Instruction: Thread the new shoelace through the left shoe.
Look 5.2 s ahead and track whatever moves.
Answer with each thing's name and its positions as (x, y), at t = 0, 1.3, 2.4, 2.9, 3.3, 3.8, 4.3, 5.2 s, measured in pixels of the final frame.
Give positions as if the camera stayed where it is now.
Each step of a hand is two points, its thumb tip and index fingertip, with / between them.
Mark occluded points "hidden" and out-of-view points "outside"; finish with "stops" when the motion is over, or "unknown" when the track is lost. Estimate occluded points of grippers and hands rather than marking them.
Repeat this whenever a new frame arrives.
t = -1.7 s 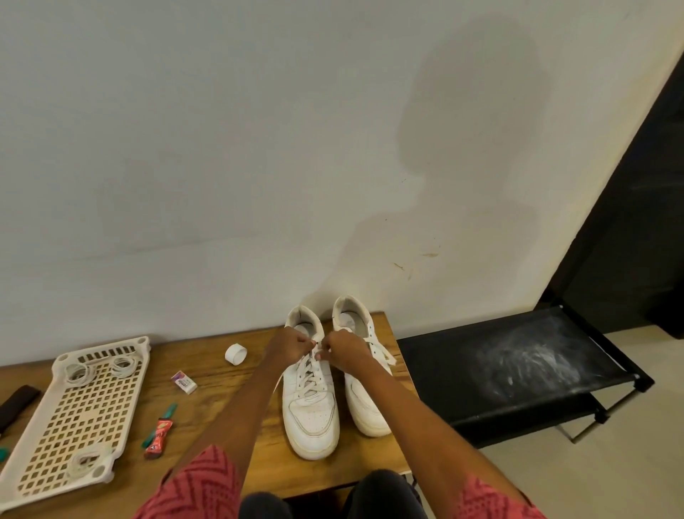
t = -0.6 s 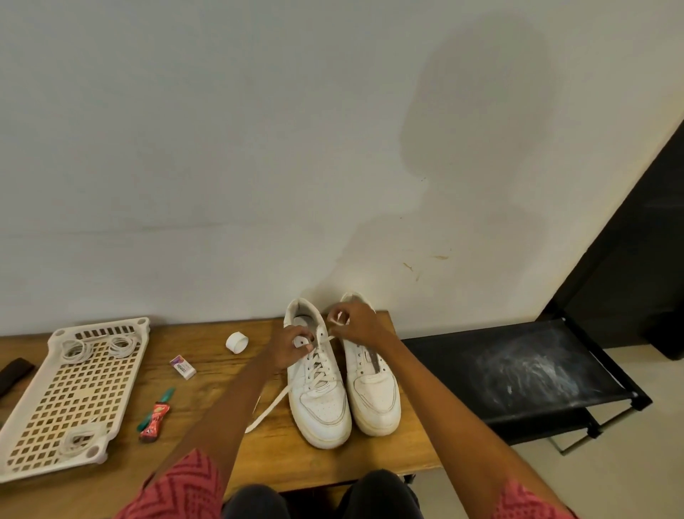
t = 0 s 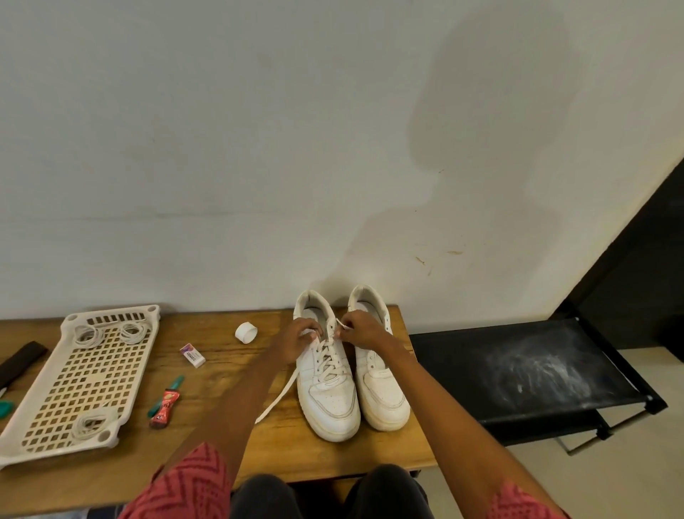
left hand: (314, 335)/(321, 333) (305, 344)/(307, 333) (307, 344)/(308, 331) (306, 342)/(308, 331) (304, 339)/(297, 330) (307, 340)/(300, 338) (285, 335)/(287, 343) (297, 337)/(295, 331)
right hand: (334, 333)/(343, 336) (313, 320)/(312, 320) (312, 329)/(309, 327) (314, 332)/(311, 333) (314, 330)/(312, 335) (317, 329)/(313, 312) (315, 348)/(319, 351) (312, 382)/(327, 375)

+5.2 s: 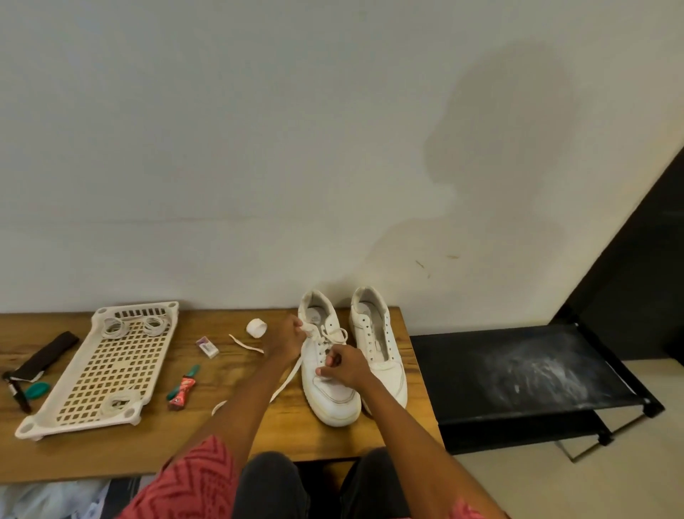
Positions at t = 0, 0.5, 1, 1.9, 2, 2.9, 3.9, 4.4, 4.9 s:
white laced sneaker: (325, 364) (325, 364) (324, 362) (323, 362) (319, 363) (327, 378) (327, 378) (329, 368) (331, 369)
white flat shoelace: (324, 339) (324, 339) (319, 338) (314, 343) (308, 345) (317, 366) (322, 358) (329, 349) (332, 354)
left hand: (303, 330)/(301, 325) (280, 332)/(280, 329) (292, 340)/(286, 338) (309, 359)/(303, 350) (304, 368)/(301, 364) (273, 372)/(290, 358) (297, 343)/(302, 344) (305, 308)/(309, 311) (318, 320)/(326, 314)
right hand: (316, 372)/(329, 365) (316, 371)/(328, 366) (316, 371)/(328, 365) (312, 375)/(325, 369) (311, 376)/(324, 370) (335, 361)/(338, 365) (316, 338)/(329, 333) (333, 325)/(331, 317) (324, 321)/(328, 320)

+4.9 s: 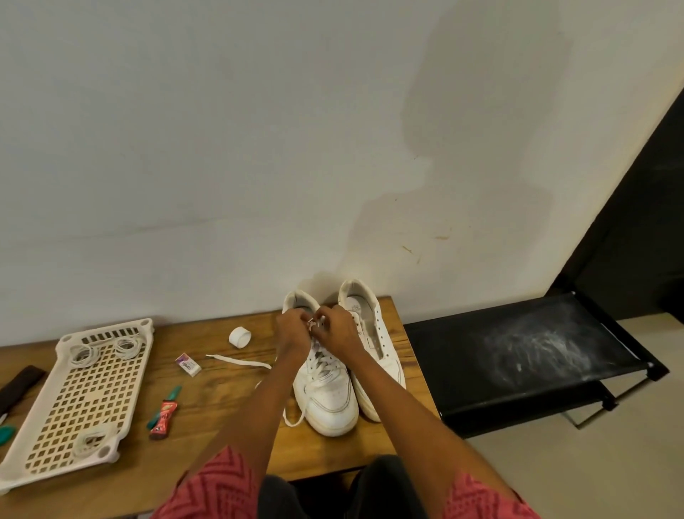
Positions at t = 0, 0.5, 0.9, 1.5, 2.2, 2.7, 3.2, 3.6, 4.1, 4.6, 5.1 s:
white flat shoelace: (322, 358) (322, 359) (322, 361) (319, 352) (320, 345) (319, 348) (321, 338) (320, 345) (317, 345) (316, 345) (309, 363)
left hand: (304, 324)/(312, 317) (313, 305)/(318, 317) (314, 298)/(313, 305) (309, 330)/(321, 319) (306, 320)/(318, 320) (309, 323)/(318, 322) (310, 324)/(321, 325) (310, 320)/(320, 323) (299, 334)/(294, 319) (274, 333)/(273, 335) (251, 319)/(268, 295)
right hand: (309, 324)/(315, 322) (319, 323)/(327, 317) (320, 325)/(327, 317) (328, 319)/(328, 310) (353, 296)/(351, 277) (329, 319)/(338, 327) (375, 263)/(378, 257) (336, 318)/(337, 322) (353, 275)/(357, 276) (356, 320)/(382, 323) (326, 281)/(338, 315)

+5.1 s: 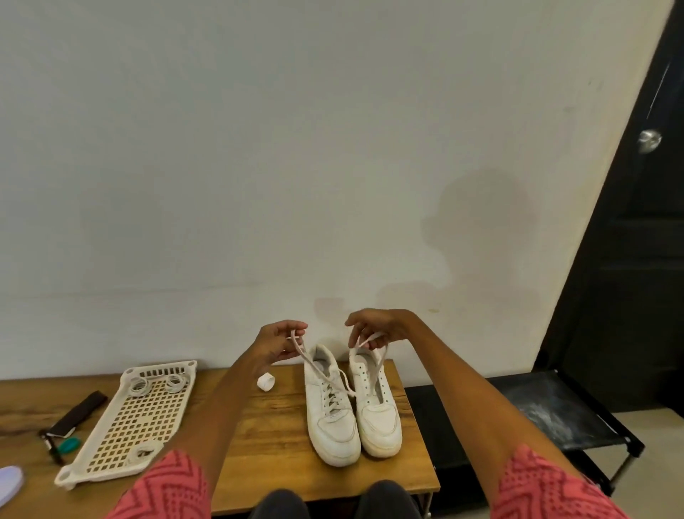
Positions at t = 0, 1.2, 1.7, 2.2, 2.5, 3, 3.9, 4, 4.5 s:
white laced sneaker: (331, 409) (331, 409) (331, 409) (331, 409) (331, 409) (314, 425) (313, 438) (321, 439) (318, 421)
white flat shoelace: (330, 382) (323, 360) (325, 357) (324, 352) (324, 351) (309, 364) (304, 365) (305, 362) (322, 336)
left hand: (292, 349)/(305, 332) (325, 259)/(332, 275) (332, 254)/(337, 259) (320, 240)/(320, 246) (318, 229)/(319, 231) (322, 222)/(324, 223) (280, 298)/(270, 301) unknown
right hand: (346, 323)/(352, 347) (339, 231)/(331, 230) (354, 226)/(339, 225) (326, 245)/(322, 236) (332, 236)/(330, 231) (329, 228)/(336, 221) (302, 235)/(302, 233) (304, 233)/(305, 231) (325, 225)/(324, 225)

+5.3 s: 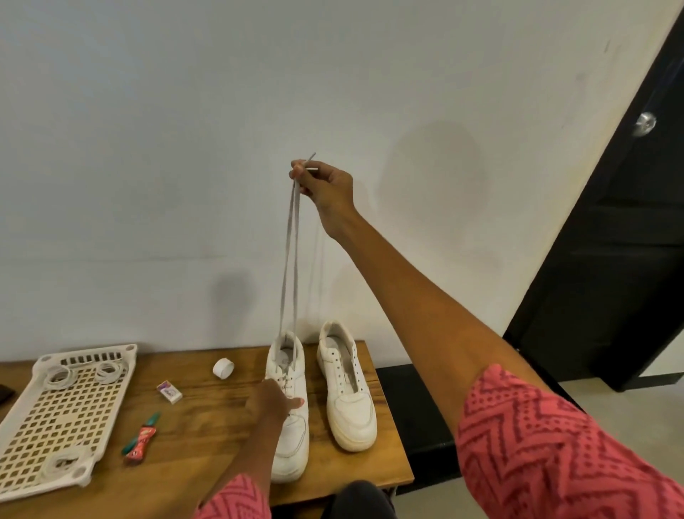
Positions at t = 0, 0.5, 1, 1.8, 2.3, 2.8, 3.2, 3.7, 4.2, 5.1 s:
white flat shoelace: (289, 310) (291, 310) (292, 308) (294, 317) (293, 321) (290, 327) (290, 338) (288, 357) (290, 361) (285, 379)
left hand: (307, 396)/(275, 395) (288, 350)/(279, 359) (287, 326)/(287, 329) (298, 212)/(307, 220) (298, 214)/(306, 225) (292, 213)/(295, 225) (247, 234)/(243, 248) (236, 333)/(232, 326) (286, 360)/(285, 357) (289, 360)/(291, 354)
right hand: (295, 174)/(292, 173) (302, 181)/(298, 177) (295, 179)/(297, 167) (300, 184)/(297, 177) (304, 182)/(305, 175) (282, 247)/(291, 257) (311, 242)/(309, 253) (310, 255)/(305, 263) (298, 271)/(290, 277) (302, 332)/(302, 333)

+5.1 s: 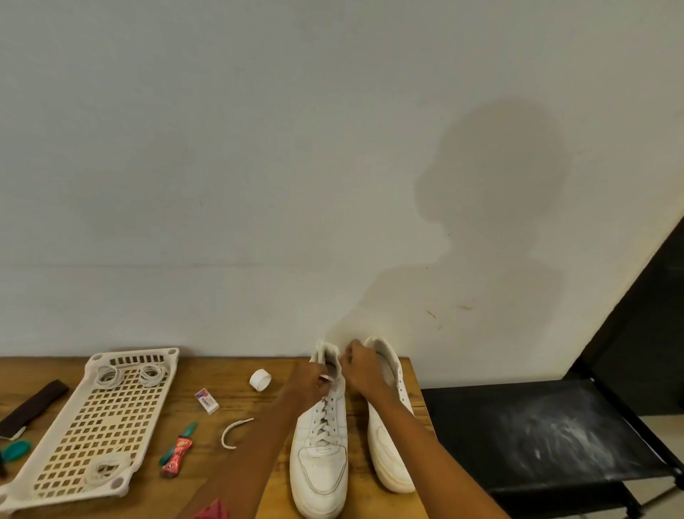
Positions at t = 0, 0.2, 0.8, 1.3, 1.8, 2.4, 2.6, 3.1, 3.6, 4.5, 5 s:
left hand: (328, 380)/(330, 373) (325, 386)/(324, 384) (322, 378)/(322, 385) (329, 380)/(323, 380) (323, 383)/(321, 382) (324, 376)/(323, 381) (326, 376)/(323, 383) (323, 380)/(322, 386) (320, 387)/(319, 392) (314, 381)/(325, 381) (322, 374)/(322, 365)
right hand: (343, 350)/(343, 351) (336, 381)/(343, 373) (326, 376)/(327, 360) (324, 379)/(328, 371) (326, 387)/(328, 383) (349, 359)/(349, 361) (399, 319)/(394, 315) (343, 370)/(346, 367) (347, 377)/(346, 379) (339, 386)/(335, 389) (331, 379)/(329, 371)

